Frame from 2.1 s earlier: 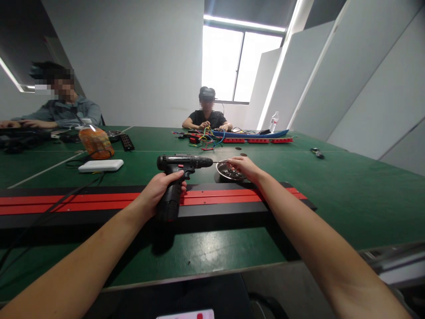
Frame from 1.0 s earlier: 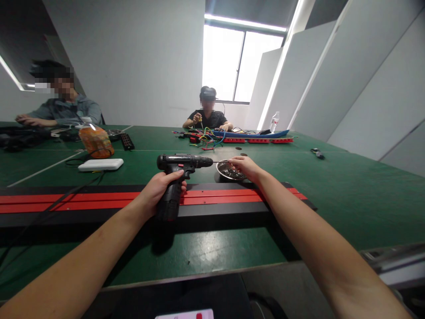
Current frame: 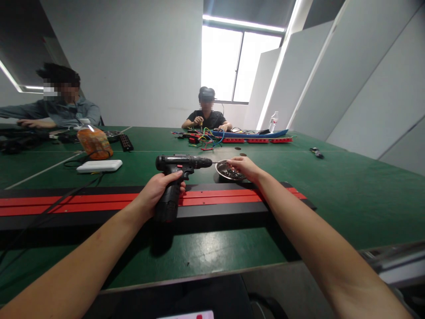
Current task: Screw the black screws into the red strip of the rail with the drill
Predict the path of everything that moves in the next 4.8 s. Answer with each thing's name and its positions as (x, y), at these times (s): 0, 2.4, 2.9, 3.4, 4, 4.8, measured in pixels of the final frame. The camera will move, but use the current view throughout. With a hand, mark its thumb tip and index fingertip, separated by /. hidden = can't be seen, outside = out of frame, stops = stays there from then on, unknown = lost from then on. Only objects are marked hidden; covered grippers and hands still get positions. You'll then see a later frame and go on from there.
black cordless drill: (175, 170) hidden hidden (161, 131) (176, 169) (172, 170)
small black screw: (226, 161) hidden (202, 203) hidden hidden hidden
right hand: (226, 161)/(229, 167) (230, 166)/(231, 169) (232, 169)/(232, 171) (227, 178)/(228, 179) (228, 172)/(228, 174) (225, 166)/(224, 167)

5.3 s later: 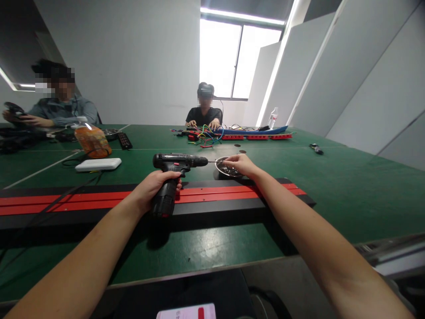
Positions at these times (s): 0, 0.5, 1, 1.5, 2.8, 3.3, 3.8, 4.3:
black cordless drill: (172, 167) (172, 168) (172, 167) (167, 159) hidden (199, 129) (196, 129) hidden
small black screw: (222, 161) (223, 162) (223, 161) (215, 167) hidden (199, 189) stops
left hand: (182, 176)/(181, 180) (182, 175)/(182, 181) (182, 176)/(181, 181) (175, 171)/(168, 177) unknown
right hand: (223, 164)/(222, 164) (225, 162)/(224, 165) (224, 162)/(224, 165) (226, 163)/(228, 167) (227, 165)/(228, 168) (226, 167)/(228, 168) (231, 165)/(233, 166) (228, 174)/(233, 172)

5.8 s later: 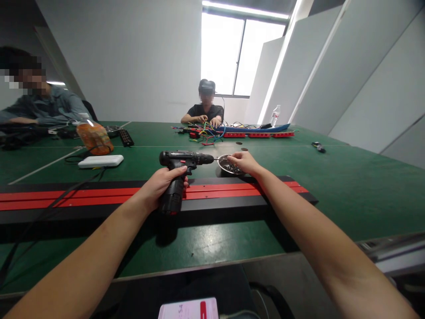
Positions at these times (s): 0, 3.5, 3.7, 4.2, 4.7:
black cordless drill: (177, 166) (180, 140) (155, 134) (182, 164) (177, 165)
left hand: (188, 170)/(188, 175) (162, 146)/(158, 139) (159, 159)/(161, 143) (190, 166)/(188, 175) (188, 167)/(187, 176)
right hand: (227, 158)/(228, 163) (236, 167)/(235, 167) (233, 171)/(232, 170) (231, 169)/(232, 172) (227, 163)/(228, 163)

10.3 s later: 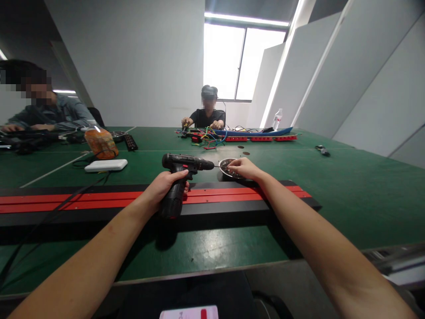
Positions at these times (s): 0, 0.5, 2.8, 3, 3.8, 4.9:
black cordless drill: (179, 169) (180, 169) (208, 135) (205, 134) (162, 149) (177, 168)
small black screw: (227, 167) (227, 167) (209, 200) (209, 201) hidden hidden
left hand: (189, 173)/(189, 181) (190, 174)/(189, 182) (199, 147)/(190, 137) (195, 140)/(186, 134) (174, 160)/(170, 162) (186, 172)/(187, 181)
right hand: (227, 169)/(228, 172) (227, 170)/(228, 174) (233, 176)/(240, 170) (233, 175)/(239, 170) (234, 170)/(238, 168) (228, 160)/(226, 163)

